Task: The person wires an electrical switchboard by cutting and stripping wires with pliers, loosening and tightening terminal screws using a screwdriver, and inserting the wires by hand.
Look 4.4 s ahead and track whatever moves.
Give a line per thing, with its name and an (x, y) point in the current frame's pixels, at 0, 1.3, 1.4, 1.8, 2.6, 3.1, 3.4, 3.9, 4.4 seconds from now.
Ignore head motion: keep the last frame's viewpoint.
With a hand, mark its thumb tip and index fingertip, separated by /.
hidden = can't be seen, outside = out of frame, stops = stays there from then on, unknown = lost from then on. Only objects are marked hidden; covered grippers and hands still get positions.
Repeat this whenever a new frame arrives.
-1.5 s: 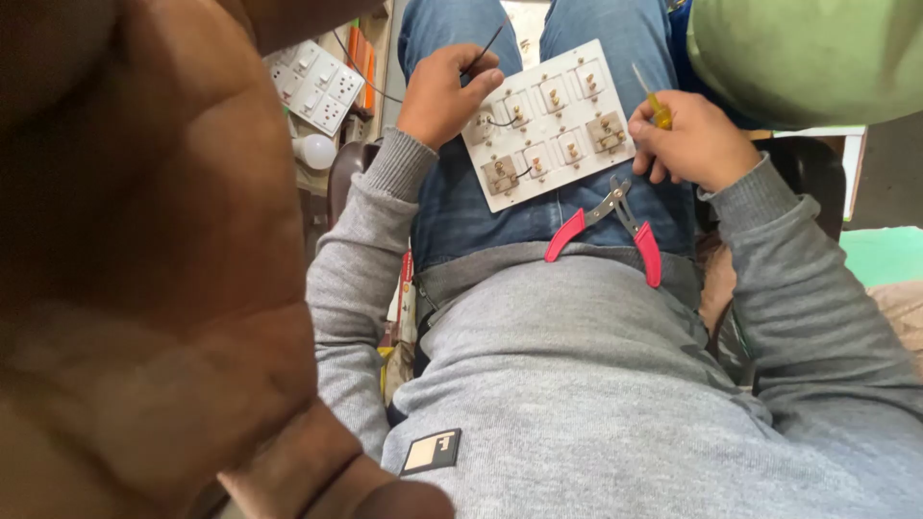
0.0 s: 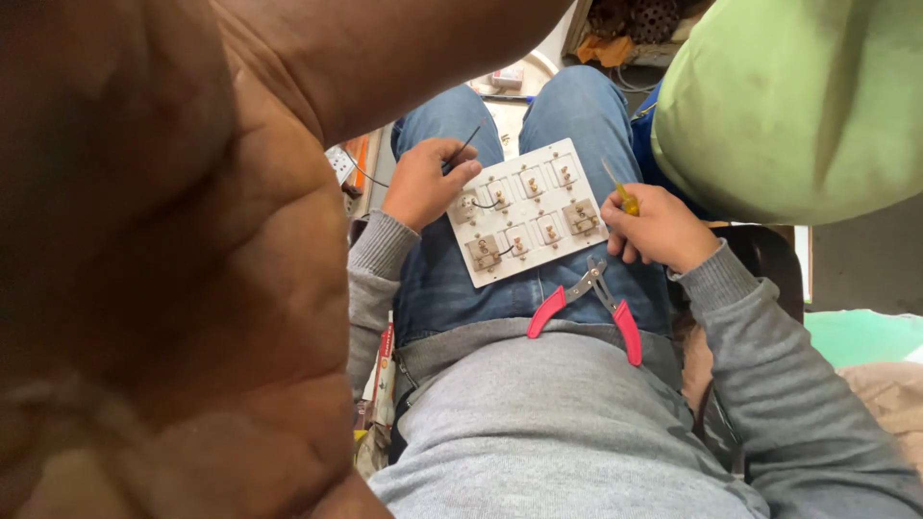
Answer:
white switchboard panel: (526, 213) (528, 209) (529, 210) (522, 200) (519, 196) (499, 196) (522, 241) (526, 254) (526, 254)
yellow screwdriver: (623, 195) (625, 190) (625, 191) (623, 179) (619, 155) (589, 187) (593, 177) (581, 202) (575, 201)
long black wire: (463, 146) (465, 158) (466, 159) (424, 160) (341, 164) (429, 224) (167, 151) (434, 190) (427, 203)
left hand: (473, 167)/(468, 156) (473, 180)/(466, 168) (477, 180)/(470, 167) (492, 237)/(502, 203) (490, 206)/(453, 203) (460, 217)/(467, 225) (526, 272)/(514, 251) (544, 216)/(543, 210) (566, 201)/(537, 216)
right hand: (605, 211)/(607, 223) (606, 206)/(607, 216) (604, 208)/(605, 217) (526, 229)/(522, 208) (595, 177)/(590, 160) (568, 204)/(567, 196) (572, 210)/(567, 189) (560, 217)/(552, 209) (556, 225)/(565, 214)

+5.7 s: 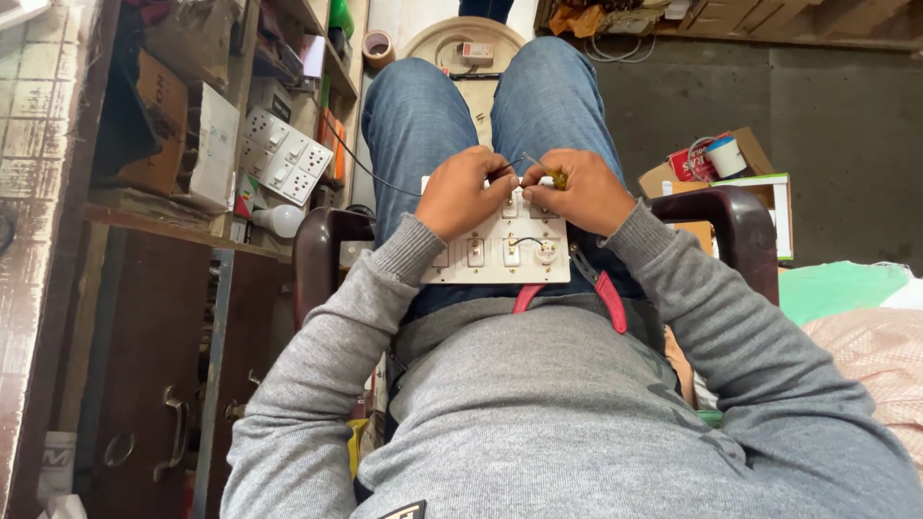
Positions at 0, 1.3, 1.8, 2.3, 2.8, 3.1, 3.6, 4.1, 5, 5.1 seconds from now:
white switchboard panel: (498, 232) (498, 232) (498, 232) (495, 231) (446, 193) (445, 206) (450, 206) stops
yellow screwdriver: (551, 174) (537, 179) (538, 179) (532, 189) (531, 160) (515, 187) (512, 179) (507, 180) stops
long black wire: (392, 186) (390, 181) (391, 181) (387, 185) (254, 204) (241, 184) (269, 156) (243, 168) (250, 163) (251, 161)
left hand: (515, 182)/(506, 179) (499, 191)/(506, 182) (498, 195)/(508, 179) (493, 189)/(500, 167) (438, 161)/(423, 125) (438, 173)/(464, 152) (458, 171)/(477, 165) (459, 173)/(476, 166) stops
right hand: (529, 195)/(532, 186) (528, 189)/(532, 183) (525, 191)/(529, 182) (518, 200)/(520, 191) (544, 173)/(532, 155) (528, 202)/(527, 185) (535, 192)/(519, 182) (533, 194)/(515, 181) (510, 196)/(523, 180) (508, 192)/(518, 174)

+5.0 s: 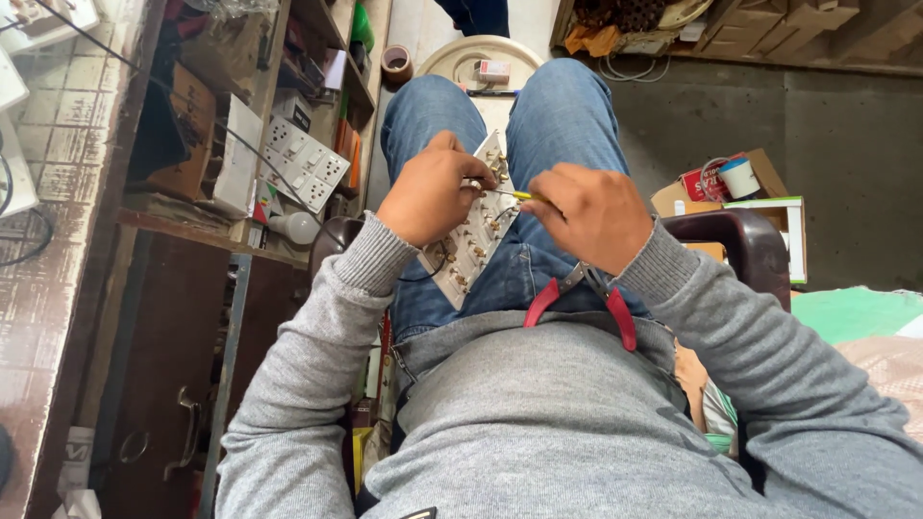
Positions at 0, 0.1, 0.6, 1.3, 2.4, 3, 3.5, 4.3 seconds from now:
white switchboard panel: (469, 223) (470, 223) (476, 222) (521, 212) (515, 226) stops
yellow screwdriver: (525, 196) (522, 200) (518, 199) (589, 169) (541, 201) (541, 201) hidden hidden
red-handled wire stripper pliers: (581, 290) (581, 290) (581, 290) (581, 290) (619, 278) (573, 306) (572, 297) (572, 297)
long black wire: (274, 172) (275, 170) (286, 163) (441, 172) (474, 169) (309, 146) (533, 159) (504, 183)
left hand: (473, 192)/(491, 184) (472, 192)/(491, 184) (470, 178)/(479, 144) (467, 105)/(482, 109) (468, 180)/(476, 176) (489, 173)/(493, 164) (521, 191)/(528, 178) (490, 189)/(490, 180)
right hand: (524, 210)/(537, 194) (522, 205)/(532, 188) (524, 202)/(527, 203) (573, 191)/(589, 177) (626, 290)/(609, 254) (559, 302)/(558, 287) (530, 220)/(519, 214) (512, 195)/(521, 186)

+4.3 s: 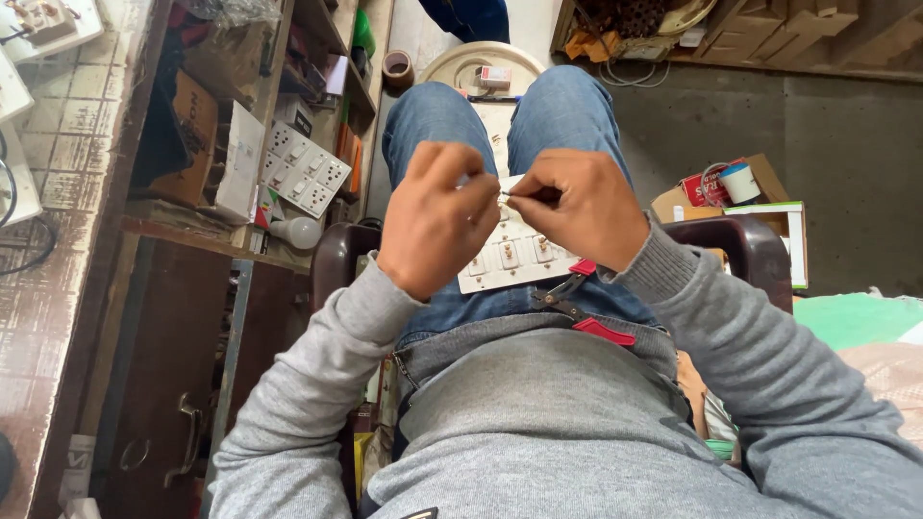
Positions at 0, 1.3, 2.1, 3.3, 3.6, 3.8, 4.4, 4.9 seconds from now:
yellow screwdriver: hidden hidden hidden (529, 203) (509, 195) (483, 195) hidden hidden
long black wire: (505, 193) (541, 112) (549, 109) (479, 151) (474, 115) stops
left hand: (491, 196)/(492, 188) (469, 205)/(471, 202) (469, 206)/(465, 202) (466, 231)/(459, 199) (469, 228)/(464, 202) stops
right hand: (513, 202)/(522, 193) (505, 201)/(509, 201) (500, 198)/(504, 199) (542, 211)/(539, 195) (512, 199)/(509, 189) (509, 184)/(494, 185) (484, 198)/(487, 191) (485, 198)/(496, 197)

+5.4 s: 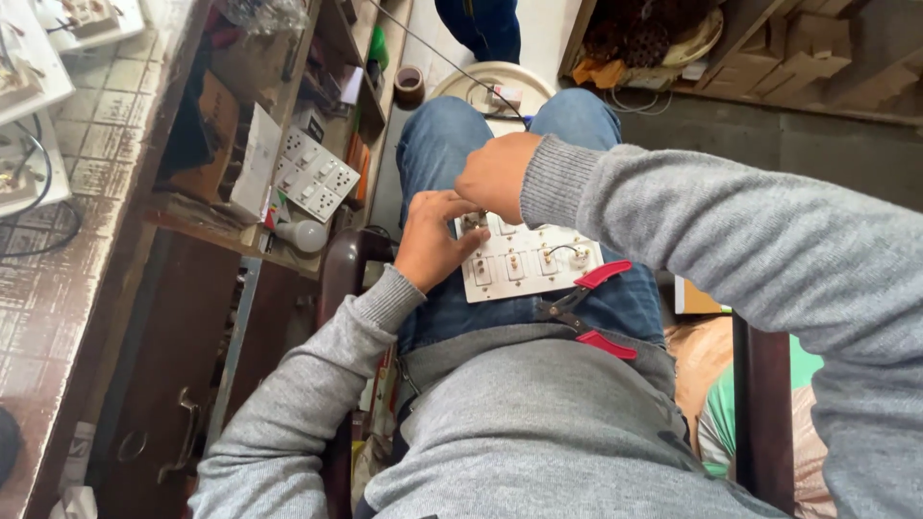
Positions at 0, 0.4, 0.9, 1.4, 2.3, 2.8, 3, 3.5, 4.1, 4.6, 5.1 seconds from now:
red-handled wire stripper pliers: (578, 310) (578, 310) (578, 310) (589, 310) (654, 260) (565, 228) (560, 224) (553, 222) (585, 202) (529, 197) (527, 202)
long black wire: (508, 105) (508, 105) (508, 105) (570, 142) (566, 138) (550, 142) (552, 140) (533, 137) (494, 156) (469, 167) (472, 167)
left hand: (484, 237)/(479, 213) (485, 235)/(481, 212) (479, 226)/(474, 183) (528, 200)/(529, 197) (524, 203)/(527, 205) (529, 194)/(528, 195) (527, 191)/(524, 193) (514, 178)/(513, 179) (501, 222)/(494, 208) (484, 219)/(482, 212) (484, 217)/(480, 212)
right hand: (500, 199)/(487, 195) (503, 201)/(509, 198) (525, 217)/(541, 211) (580, 347)/(574, 254) (664, 282)/(630, 248) (584, 260)/(569, 211) (574, 257)/(562, 204) (567, 242)/(554, 209) (580, 220)/(570, 180) (553, 221)/(522, 184) (538, 216)/(521, 194)

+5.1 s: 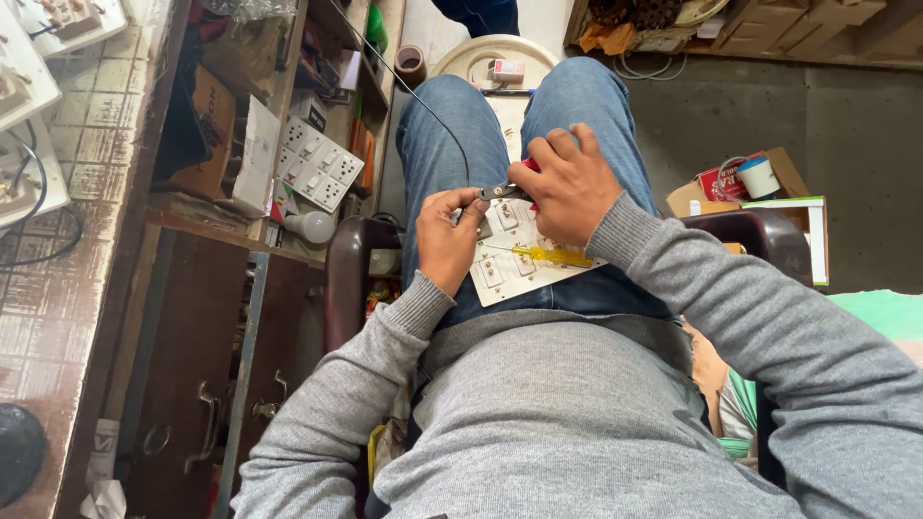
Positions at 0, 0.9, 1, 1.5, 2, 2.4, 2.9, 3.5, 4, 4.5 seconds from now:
white switchboard panel: (528, 236) (528, 236) (528, 236) (529, 225) (533, 218) (523, 213) (506, 217) (538, 191) stops
red-handled wire stripper pliers: (525, 183) (597, 101) (584, 125) (576, 189) (611, 224) (600, 260) (598, 282) (598, 293) stops
long black wire: (456, 143) (455, 146) (428, 149) (491, 117) (544, 90) (538, 115) (529, 153) (559, 163) (533, 140) (547, 139)
left hand: (483, 201)/(478, 196) (481, 201)/(480, 194) (474, 199)/(465, 182) (460, 214)/(453, 208) (531, 147)/(541, 147) (563, 150)/(574, 155) (546, 157)/(555, 149) (551, 229)/(560, 217) (557, 216)/(546, 213) (557, 214)/(551, 198)
right hand: (537, 197)/(518, 175) (587, 130)/(585, 100) (587, 147)/(578, 111) (581, 210)/(562, 168) (618, 247)/(594, 207) (626, 287)/(610, 258) (587, 277)/(586, 247) (568, 234)/(575, 227) (563, 229)/(579, 225) (567, 221)/(579, 215)

